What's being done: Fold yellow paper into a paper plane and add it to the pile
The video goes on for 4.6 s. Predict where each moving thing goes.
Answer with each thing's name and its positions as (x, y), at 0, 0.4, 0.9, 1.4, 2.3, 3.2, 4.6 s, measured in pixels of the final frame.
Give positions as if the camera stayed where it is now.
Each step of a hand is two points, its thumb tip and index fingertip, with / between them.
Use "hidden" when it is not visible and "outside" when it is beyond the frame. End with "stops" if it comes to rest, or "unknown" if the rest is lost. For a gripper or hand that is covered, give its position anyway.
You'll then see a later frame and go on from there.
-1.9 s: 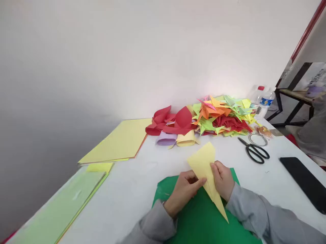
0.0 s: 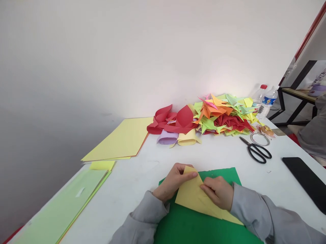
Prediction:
folded yellow paper: (200, 199) (200, 198) (199, 199) (200, 198) (201, 198) (201, 199) (197, 172)
left hand: (199, 174)/(194, 181) (199, 171)/(194, 179) (199, 167)/(195, 175) (199, 167)/(196, 173) (201, 170)/(194, 180) (200, 168)/(195, 176) (207, 176)/(202, 175)
right hand: (201, 186)/(208, 196) (201, 183)/(206, 191) (200, 182)/(205, 190) (201, 183)/(208, 191) (200, 185)/(208, 191) (200, 185)/(209, 191) (204, 177)/(205, 189)

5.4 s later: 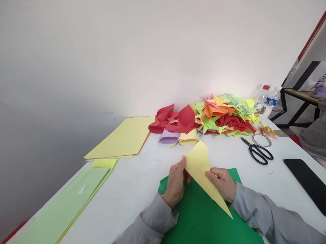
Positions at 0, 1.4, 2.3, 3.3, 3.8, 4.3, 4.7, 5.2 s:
folded yellow paper: (203, 172) (207, 163) (214, 158) (216, 155) (215, 155) (216, 155) (215, 157) (214, 159)
left hand: (186, 155)/(187, 174) (216, 179)/(210, 198) (225, 191)/(215, 202) (223, 185)/(219, 195) (226, 189)/(218, 205) (228, 195)/(221, 209) (226, 191)/(225, 206) (227, 199)/(231, 195)
right hand: (206, 172)/(215, 183) (212, 164)/(215, 177) (218, 159)/(220, 172) (220, 160)/(222, 173) (220, 159)/(223, 172) (220, 158)/(223, 171) (220, 157)/(221, 170) (217, 154)/(216, 166)

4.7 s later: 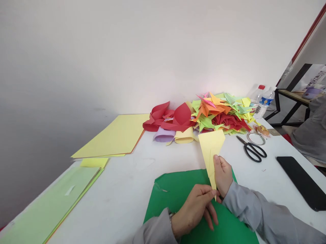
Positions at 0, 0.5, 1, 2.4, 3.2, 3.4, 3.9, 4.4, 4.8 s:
folded yellow paper: (210, 155) (209, 158) (209, 169) (191, 147) stops
left hand: (221, 189)/(220, 203) (222, 196)/(226, 193) (215, 184)/(218, 185) (203, 170)/(200, 174) stops
right hand: (216, 156)/(216, 168) (213, 152)/(211, 164) (208, 159)/(209, 174) (203, 167)/(204, 176) (204, 167)/(202, 172) stops

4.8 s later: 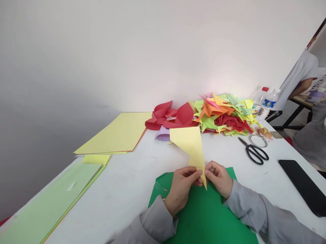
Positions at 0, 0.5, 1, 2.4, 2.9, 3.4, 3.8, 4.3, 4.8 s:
folded yellow paper: (192, 148) (190, 147) (188, 147) (186, 146) (183, 145) (179, 145) (185, 146) (191, 143) (190, 144)
left hand: (205, 171)/(202, 176) (204, 170)/(200, 175) (202, 168)/(199, 175) (201, 167)/(197, 173) (199, 166)/(196, 170) (200, 166)/(196, 169) (203, 168)/(199, 172) (199, 165)/(197, 163) (194, 160)/(192, 158)
right hand: (204, 170)/(206, 174) (203, 171)/(205, 176) (205, 169)/(204, 178) (203, 173)/(204, 177) (203, 173)/(203, 178) (201, 174)/(203, 177) (201, 172)/(203, 176) (205, 169)/(205, 175) (202, 174)/(202, 180)

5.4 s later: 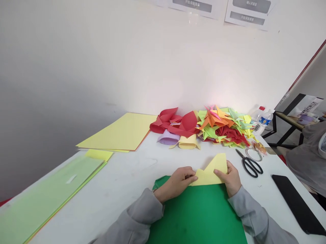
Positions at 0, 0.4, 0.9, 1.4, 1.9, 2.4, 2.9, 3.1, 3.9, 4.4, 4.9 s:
folded yellow paper: (210, 174) (208, 176) (210, 182) (209, 178) (212, 173) (214, 171) (210, 181) (209, 180) (207, 176) (204, 197) (205, 216)
left hand: (198, 177)/(188, 183) (197, 179)/(196, 186) (201, 183)/(201, 184) (195, 178)/(200, 175) (192, 173)/(197, 168) (194, 173)/(197, 167) (206, 192)/(208, 179) (204, 188)/(208, 179) (200, 175)/(201, 171) (205, 182)/(205, 192) (208, 183)/(203, 200)
right hand: (215, 170)/(218, 162) (211, 176)/(210, 167) (208, 183)/(203, 189) (215, 177)/(209, 180) (220, 169)/(216, 173) (227, 170)/(218, 170) (222, 178)/(211, 174) (220, 177)/(211, 174) (216, 175)/(212, 171) (207, 183)/(209, 193) (206, 187)/(212, 202)

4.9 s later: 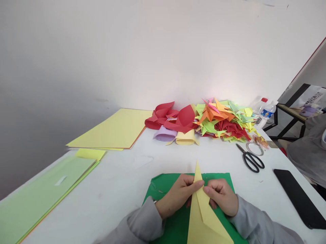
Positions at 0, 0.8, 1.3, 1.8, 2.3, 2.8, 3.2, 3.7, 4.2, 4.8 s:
folded yellow paper: (204, 217) (206, 218) (207, 219) (208, 221) (210, 223) (209, 222) (210, 217) (213, 215) (211, 213) (209, 209)
left hand: (207, 182)/(201, 200) (208, 185)/(199, 198) (206, 181)/(196, 199) (203, 176)/(194, 193) (201, 178)/(199, 193) (201, 173)/(200, 188) (204, 180)/(195, 194) (199, 171)/(194, 185) (205, 182)/(202, 194) (207, 185)/(203, 193)
right hand: (205, 186)/(212, 200) (201, 195)/(203, 211) (200, 197)/(204, 212) (200, 196)/(209, 205) (200, 199)/(211, 208) (200, 197)/(209, 206) (205, 184)/(209, 197) (205, 184)/(212, 194) (207, 182)/(215, 198) (205, 190)/(210, 195)

